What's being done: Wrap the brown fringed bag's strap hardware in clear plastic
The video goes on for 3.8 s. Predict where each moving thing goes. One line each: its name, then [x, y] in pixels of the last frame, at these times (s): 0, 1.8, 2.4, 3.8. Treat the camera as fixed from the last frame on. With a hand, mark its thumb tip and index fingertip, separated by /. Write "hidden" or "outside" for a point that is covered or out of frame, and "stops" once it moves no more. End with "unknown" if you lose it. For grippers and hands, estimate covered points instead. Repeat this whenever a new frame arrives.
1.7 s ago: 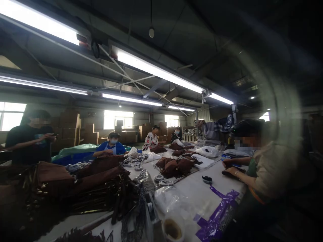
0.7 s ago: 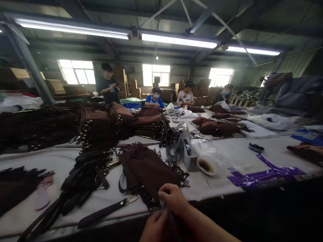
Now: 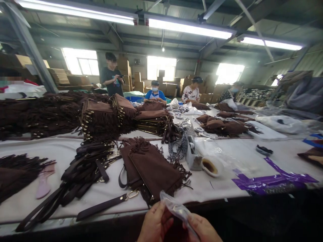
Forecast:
brown fringed bag: [157, 172] [154, 166] [148, 158] [149, 165]
brown strap in clear plastic sleeve: [178, 210] [167, 222] [158, 222] [135, 198]
left hand: [167, 200]/[170, 202] [152, 181]/[156, 182] [137, 166]/[140, 169] [136, 196]/[140, 204]
right hand: [187, 216]/[183, 230] outside outside [147, 211]/[142, 213]

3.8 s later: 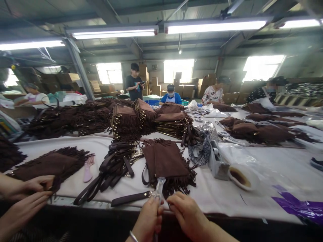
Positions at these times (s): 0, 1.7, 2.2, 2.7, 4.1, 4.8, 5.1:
brown strap in clear plastic sleeve: [159, 195] hidden hidden hidden [164, 203] [161, 204] [159, 204]
right hand: [171, 209]/[167, 211] [223, 151]/[223, 155] [226, 164]/[226, 167] [225, 178]/[225, 181] [170, 210]/[169, 217] [166, 203]/[163, 206] [161, 202]/[161, 206]

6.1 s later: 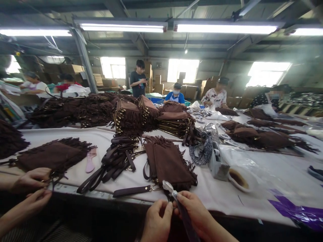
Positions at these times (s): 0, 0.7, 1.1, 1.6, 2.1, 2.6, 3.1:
brown fringed bag: [173, 165] [173, 165] [173, 165] [174, 166] [178, 159] [155, 142] [155, 144]
brown strap in clear plastic sleeve: [179, 204] [166, 194] [167, 195] [187, 200] [191, 181] [187, 166] [183, 163]
left hand: [173, 203]/[173, 211] [169, 200]/[170, 207] [174, 208]/[177, 207] [166, 172]/[164, 175] [178, 150]/[176, 149] [168, 146]/[169, 150] [168, 148]/[171, 153]
right hand: [174, 193]/[175, 201] [174, 204]/[172, 211] [175, 209]/[172, 212] [191, 194]/[190, 202] [203, 187]/[194, 188] [183, 158]/[184, 161] [189, 161]/[186, 164]

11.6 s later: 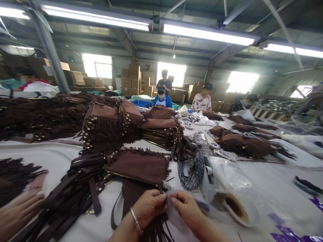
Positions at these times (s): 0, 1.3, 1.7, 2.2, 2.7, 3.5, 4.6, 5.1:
small clear plastic wrap: [172, 206] [169, 206] [167, 207] [163, 213] [153, 203] [155, 204] [152, 199] [152, 202]
left hand: [167, 196]/[163, 200] [168, 190]/[163, 196] [166, 191]/[163, 198] [162, 199]/[157, 207] [154, 193]/[151, 198] [158, 198]/[158, 197] [160, 198]/[157, 201] [158, 206]/[154, 206]
right hand: [172, 199]/[170, 202] [171, 206]/[171, 210] [166, 199]/[166, 207] [162, 198]/[166, 208] [157, 199]/[157, 203] [167, 196]/[160, 194] [156, 191]/[155, 192] [163, 194]/[158, 191]

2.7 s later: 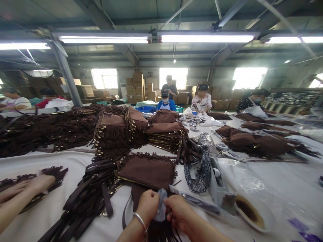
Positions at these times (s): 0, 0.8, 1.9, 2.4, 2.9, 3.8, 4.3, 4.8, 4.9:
small clear plastic wrap: [161, 205] [163, 205] [160, 201] [159, 203] [160, 215] [158, 206] [158, 204] [160, 205] [159, 207]
left hand: [161, 195]/[159, 200] [165, 200]/[165, 199] [167, 199]/[165, 203] [165, 207]/[162, 208] [163, 196]/[165, 209] [164, 208]/[160, 208] [161, 206]/[160, 210] [158, 200]/[160, 211] [157, 201]/[160, 211]
right hand: [164, 201]/[165, 205] [173, 198]/[167, 195] [163, 193]/[162, 194] [170, 196]/[165, 193] [167, 200]/[163, 201] [163, 203]/[158, 204] [166, 202]/[162, 201] [164, 206]/[158, 202] [161, 204]/[162, 208]

